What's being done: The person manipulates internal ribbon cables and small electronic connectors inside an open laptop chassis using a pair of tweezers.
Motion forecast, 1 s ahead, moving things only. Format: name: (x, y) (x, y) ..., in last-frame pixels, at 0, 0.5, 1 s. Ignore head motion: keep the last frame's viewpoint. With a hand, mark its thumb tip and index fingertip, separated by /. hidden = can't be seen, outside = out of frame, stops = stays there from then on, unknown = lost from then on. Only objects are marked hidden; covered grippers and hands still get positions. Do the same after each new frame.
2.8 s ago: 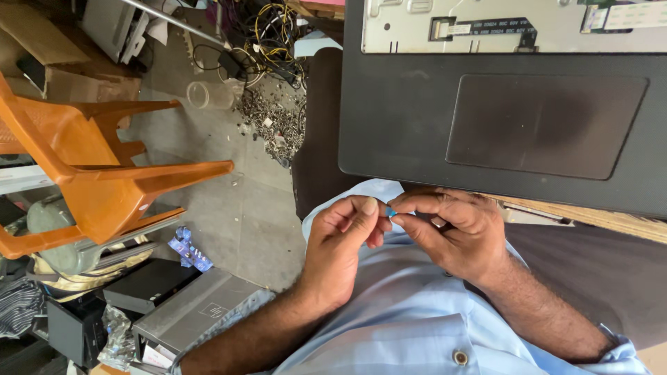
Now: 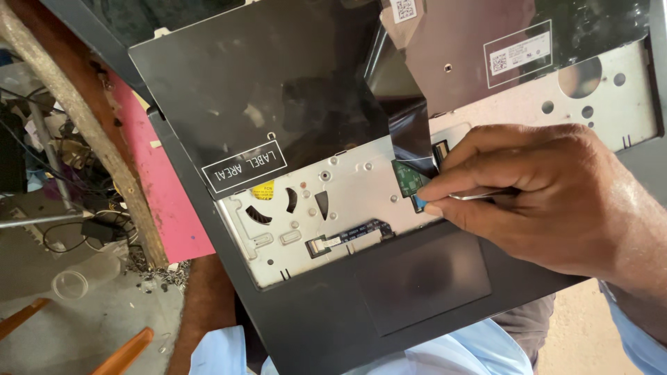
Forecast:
short white ribbon cable with blue tip: (469, 197) (463, 201) (496, 240)
right hand: (447, 209)/(435, 197) (442, 210)/(427, 195) (465, 235)/(469, 211)

